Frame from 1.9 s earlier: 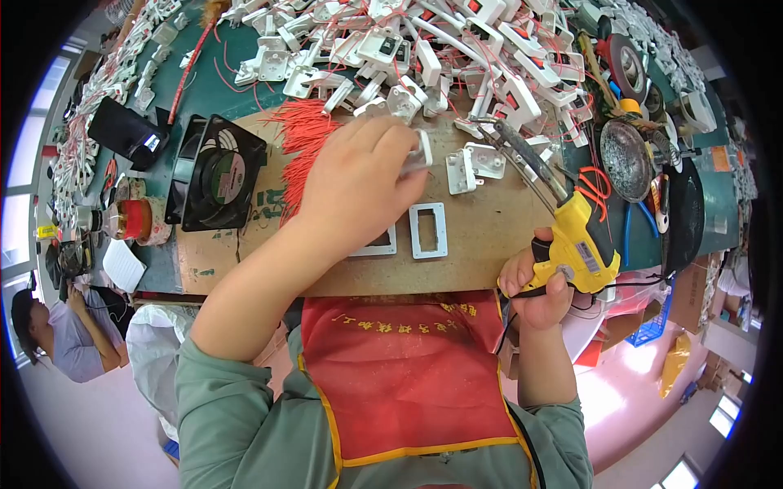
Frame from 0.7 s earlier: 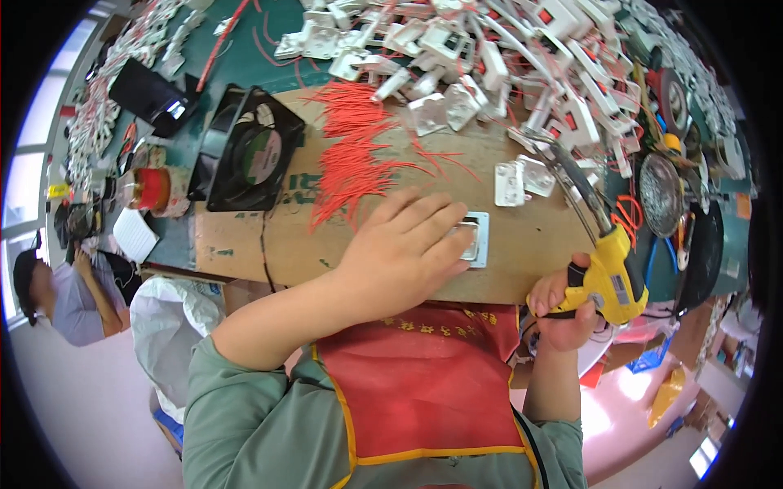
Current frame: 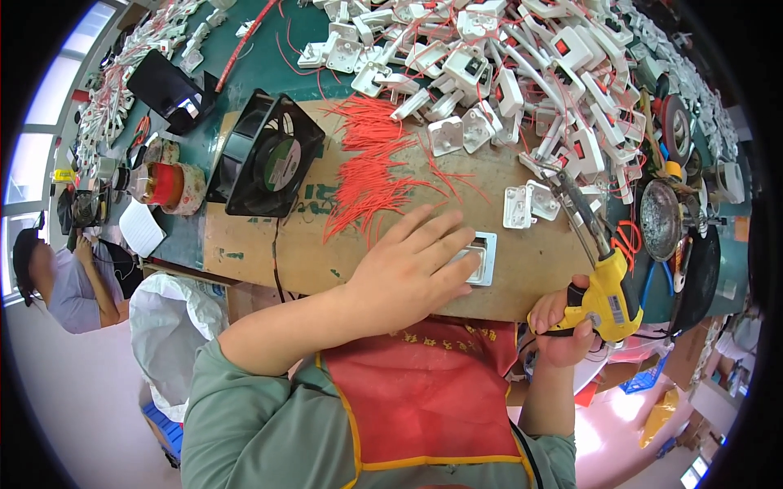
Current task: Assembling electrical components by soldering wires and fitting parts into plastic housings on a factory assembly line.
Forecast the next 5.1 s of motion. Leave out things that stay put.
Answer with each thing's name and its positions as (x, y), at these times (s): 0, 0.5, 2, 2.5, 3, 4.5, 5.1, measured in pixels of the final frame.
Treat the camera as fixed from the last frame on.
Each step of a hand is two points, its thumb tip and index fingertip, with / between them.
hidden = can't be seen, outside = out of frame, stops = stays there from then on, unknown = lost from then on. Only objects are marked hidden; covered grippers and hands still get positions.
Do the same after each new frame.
yellow soldering gun: (606, 287) (603, 290) (605, 292) (623, 308) (620, 298) stops
white switch housing with tube and wires: hidden (529, 78) (549, 99) (489, 113) (396, 244) (427, 215) (427, 215)
long red wire: hidden hidden hidden (337, 8) (329, 86) (335, 32) hidden
left hand: (459, 288)/(475, 260) (498, 158)/(487, 143) (520, 30)/(512, 38) (448, 25)/(447, 37) (407, 112)/(421, 119) (341, 37)/(366, 10) (140, 84)/(156, 65)
right hand: (593, 331)/(576, 272) (586, 330)/(573, 274) (582, 334)/(574, 277) (598, 342)/(589, 286) (602, 334)/(590, 278) stops

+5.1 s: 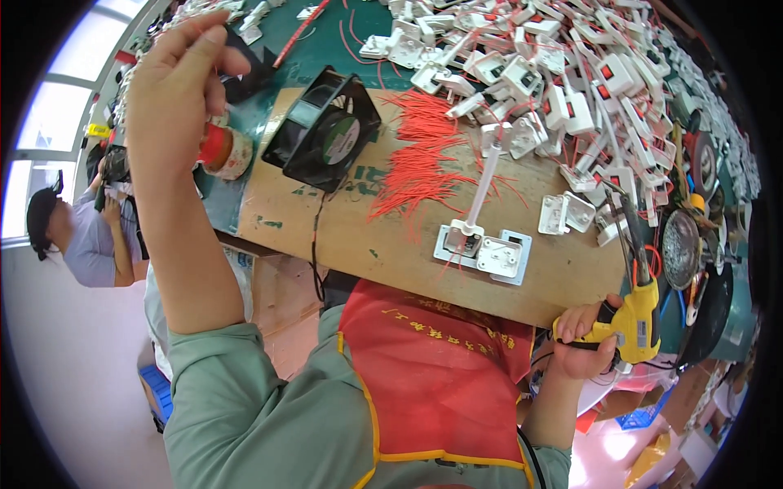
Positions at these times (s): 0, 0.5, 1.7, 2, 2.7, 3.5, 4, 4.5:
yellow soldering gun: (639, 311) (638, 311) (598, 345) (595, 341) (595, 341) (596, 340) (596, 341) (604, 347)
left hand: (216, 36)/(231, 23) (336, 204)/(349, 190) (484, 272)/(496, 252) stops
right hand: (616, 344)/(611, 290) (616, 340)/(611, 287) (582, 393)/(572, 339) (582, 388)/(566, 346) (580, 386)/(566, 351) (582, 384)/(567, 356) (580, 388)/(566, 349) (589, 394)/(572, 344)

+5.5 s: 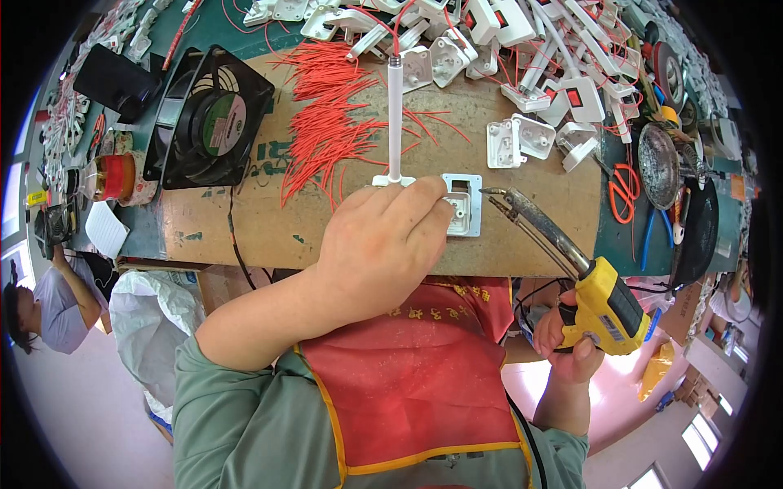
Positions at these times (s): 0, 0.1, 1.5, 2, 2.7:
yellow soldering gun: (600, 293) (601, 293) (595, 294) (595, 296) (551, 298)

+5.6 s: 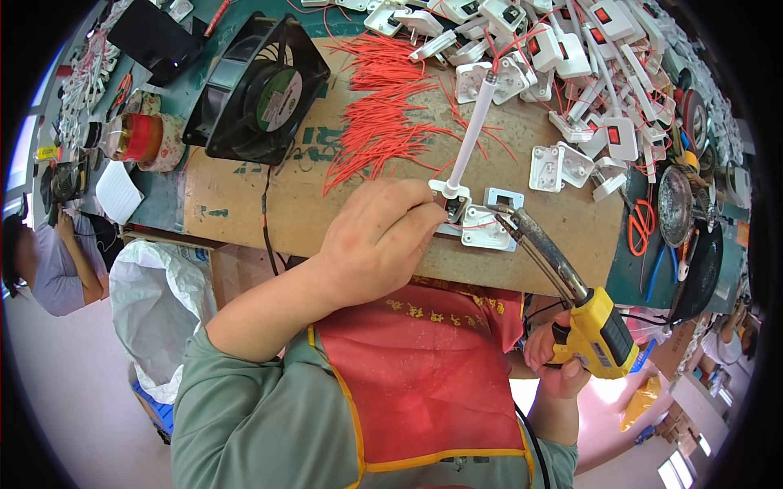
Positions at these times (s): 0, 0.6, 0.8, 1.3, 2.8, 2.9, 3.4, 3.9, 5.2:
yellow soldering gun: (596, 320) (596, 318) (597, 319) (584, 321) (564, 322) (566, 323) (560, 319) (568, 323) (581, 355)
right hand: (577, 373)/(556, 312) (578, 368)/(559, 308) (578, 371)/(558, 311) (566, 373)/(546, 312) (545, 370)/(529, 316) (548, 372)/(532, 311) (543, 369)/(527, 323) (548, 374)/(535, 311) (543, 391)/(549, 359)

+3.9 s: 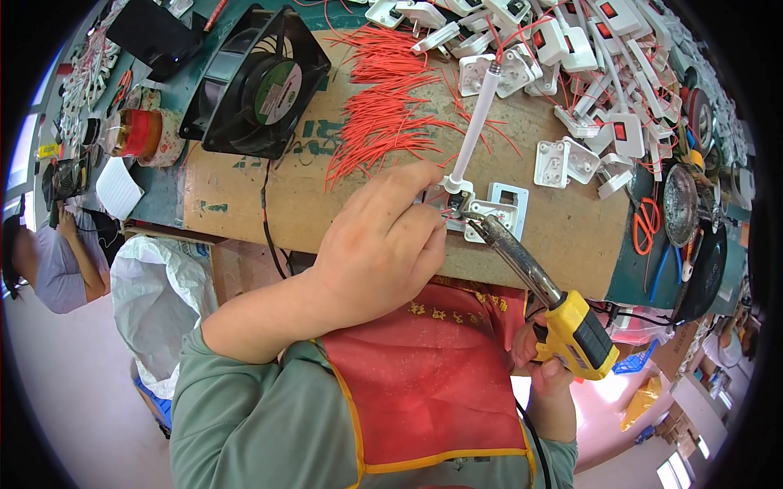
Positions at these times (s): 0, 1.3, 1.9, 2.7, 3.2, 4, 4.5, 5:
yellow soldering gun: (571, 323) (583, 355) (582, 362) (576, 354) stops
short red wire: (447, 214) (439, 224) (487, 235) (494, 229) stops
left hand: (429, 229)/(429, 221) (419, 240)/(420, 223) (470, 239)/(474, 226) (474, 224)/(474, 218) stops
right hand: (550, 374)/(538, 309) (545, 390)/(551, 358) (543, 393)/(548, 367) (542, 387)/(542, 360) (542, 383)/(543, 361) (538, 395)/(549, 341) (544, 384)/(544, 357) (536, 392)/(548, 345)

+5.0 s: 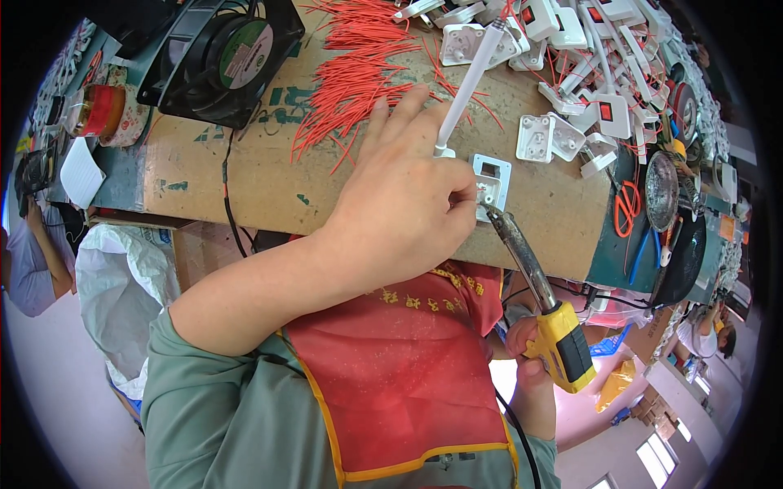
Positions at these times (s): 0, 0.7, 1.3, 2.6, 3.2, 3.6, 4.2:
yellow soldering gun: (559, 333) (555, 337) (553, 336) (576, 340) (576, 339) (577, 338) (585, 334)
short red wire: (477, 203) (479, 203) (477, 203) (475, 203) (476, 203) (475, 203) (461, 202)
left hand: (456, 198)/(455, 193) (455, 199)/(455, 194) (454, 200)/(452, 195) (453, 200)/(455, 193) (452, 198)/(454, 194) (453, 199)/(453, 194) (453, 205)/(463, 173)
right hand: (521, 376)/(530, 327) (519, 369)/(521, 347) (519, 370)/(519, 347) (541, 383)/(553, 308) (540, 380)/(551, 309) (544, 383)/(543, 336) (549, 381)/(560, 305)

